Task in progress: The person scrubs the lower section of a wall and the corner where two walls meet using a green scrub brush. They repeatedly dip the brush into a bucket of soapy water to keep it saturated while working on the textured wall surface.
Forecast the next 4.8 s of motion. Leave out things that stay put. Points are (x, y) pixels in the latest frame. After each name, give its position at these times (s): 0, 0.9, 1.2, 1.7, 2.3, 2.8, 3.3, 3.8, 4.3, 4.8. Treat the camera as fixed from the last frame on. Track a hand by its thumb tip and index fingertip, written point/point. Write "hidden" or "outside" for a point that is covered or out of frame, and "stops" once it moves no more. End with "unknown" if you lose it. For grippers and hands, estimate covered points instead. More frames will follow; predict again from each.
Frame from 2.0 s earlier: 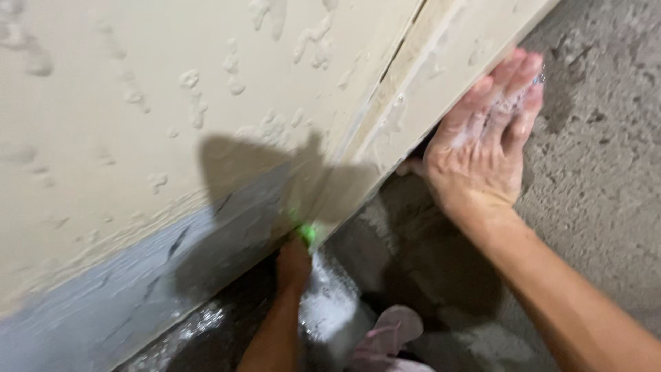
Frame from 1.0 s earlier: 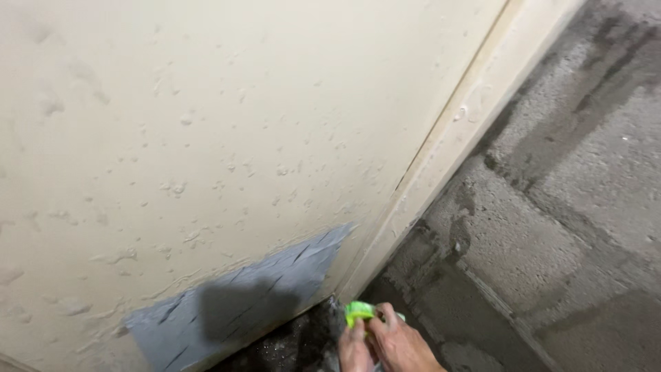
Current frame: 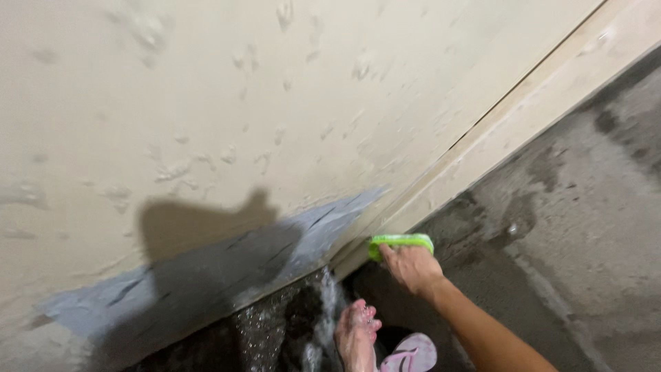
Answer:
green scrub brush: (401, 244) (362, 240) (361, 247) (353, 257) (340, 243) (330, 253) stops
left hand: (357, 307)/(362, 303) (326, 314)/(324, 317) (310, 342)/(282, 321) (290, 347)/(281, 330) (303, 361)/(277, 330) (293, 351)/(276, 325) (302, 353)/(278, 322) stops
right hand: (393, 265)/(390, 251) (344, 253)/(350, 255) (348, 258)/(347, 246) (336, 259)/(341, 259) (344, 247)/(346, 245) (342, 251)/(339, 252) (341, 247)/(336, 247) (338, 245)/(332, 243) (347, 244)/(340, 245) (341, 244)/(335, 240)

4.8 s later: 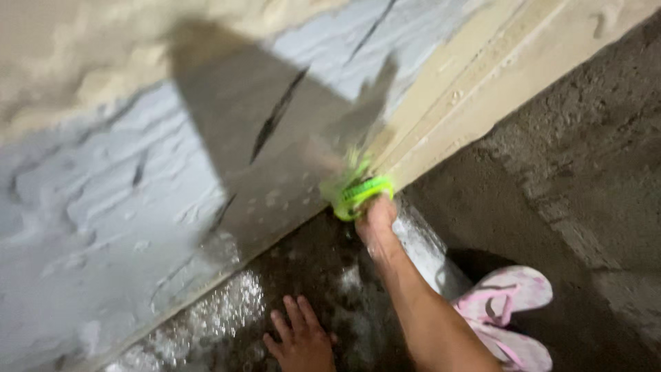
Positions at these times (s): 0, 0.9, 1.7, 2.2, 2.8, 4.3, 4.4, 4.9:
green scrub brush: (364, 196) (367, 191) (394, 204) (388, 208) (387, 216) (332, 218) (348, 207) (341, 214)
right hand: (381, 188)/(372, 184) (389, 186)/(382, 184) (379, 216)/(375, 208) (375, 225)/(377, 217) (408, 207)/(401, 212) (352, 203)/(358, 203) (366, 195)/(370, 194) (363, 201)/(363, 203)

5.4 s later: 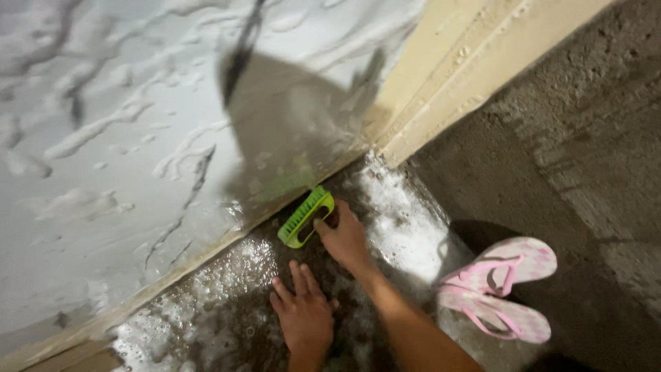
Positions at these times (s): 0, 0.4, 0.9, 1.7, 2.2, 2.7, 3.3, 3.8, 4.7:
green scrub brush: (306, 217) (311, 235) (311, 235) (344, 210) (349, 192) (341, 175) (333, 168) (338, 164) (349, 165)
left hand: (333, 304)/(301, 266) (255, 302)/(257, 266) (290, 293)/(271, 273) (334, 233)/(317, 214) (345, 226)/(327, 196) (336, 190)/(323, 176) (296, 206)/(285, 192) (298, 208)/(290, 184) (346, 175)/(342, 146)
right hand: (315, 220)/(330, 202) (330, 271)/(344, 221) (379, 277)/(399, 253) (406, 265)/(415, 253) (388, 173)/(389, 187) (346, 178)/(347, 180) (357, 158)/(351, 172) (363, 154)/(358, 165) (369, 158)/(365, 166)

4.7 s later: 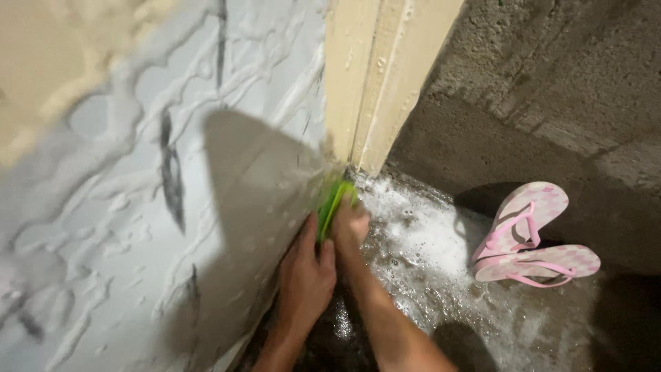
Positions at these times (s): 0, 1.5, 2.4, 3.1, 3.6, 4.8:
green scrub brush: (335, 207) (330, 215) (327, 204) (335, 193) (314, 227) (310, 253)
left hand: (328, 240)/(311, 211) (306, 251)/(273, 197) (305, 252)/(279, 200) (299, 259)/(278, 211) (301, 259)/(281, 213) (302, 263)/(289, 220)
right hand: (349, 194)/(350, 201) (339, 200)/(338, 216) (340, 183)/(340, 200) (343, 177)/(341, 194) (326, 225)/(320, 232) (306, 248)/(304, 253)

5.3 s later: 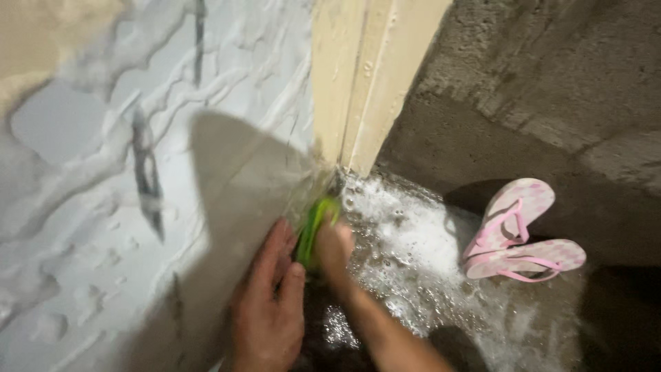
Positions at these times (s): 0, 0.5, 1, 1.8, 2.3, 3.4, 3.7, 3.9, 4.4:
green scrub brush: (317, 228) (332, 190) (312, 234) (324, 209) (313, 235) (309, 255) (328, 209) (313, 241) (335, 196)
left hand: (294, 263)/(278, 221) (298, 270)/(281, 228) (299, 274)/(283, 228) (295, 280)/(281, 240) (293, 282)/(282, 240) (295, 285)/(288, 247) (291, 288)/(283, 249) (293, 284)/(286, 247) (287, 290)/(283, 254)
right hand: (331, 210)/(333, 229) (345, 172)/(347, 189) (319, 226)/(313, 241) (339, 189)/(340, 206) (323, 219)/(323, 232) (313, 242)/(309, 256) (342, 190)/(340, 208) (315, 231)/(314, 240) (339, 188)/(340, 201)

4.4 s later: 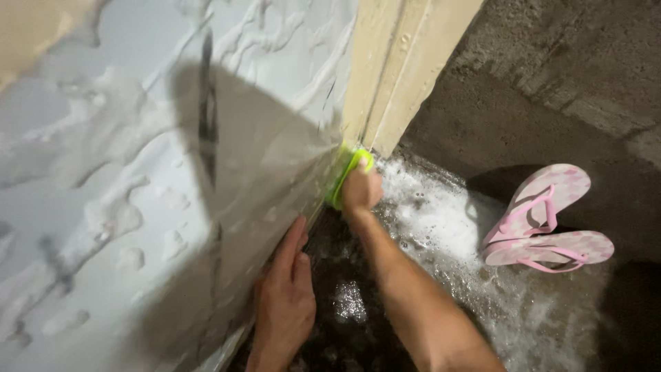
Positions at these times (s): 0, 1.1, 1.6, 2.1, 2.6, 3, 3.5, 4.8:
green scrub brush: (350, 177) (342, 184) (338, 215) (340, 221) (365, 173) (376, 118) (409, 152) (321, 254)
left hand: (300, 258)/(297, 223) (301, 255)/(295, 221) (314, 257)/(301, 221) (339, 253)/(331, 228) (370, 202)/(352, 187) (394, 161)/(367, 150) (400, 160)/(386, 146) (322, 245)/(323, 246)
right hand: (355, 168)/(354, 182) (350, 164)/(357, 178) (349, 191)/(348, 202) (341, 198)/(344, 214) (370, 133)/(379, 124) (380, 82)/(376, 74) (379, 145)/(379, 149) (301, 240)/(290, 224)

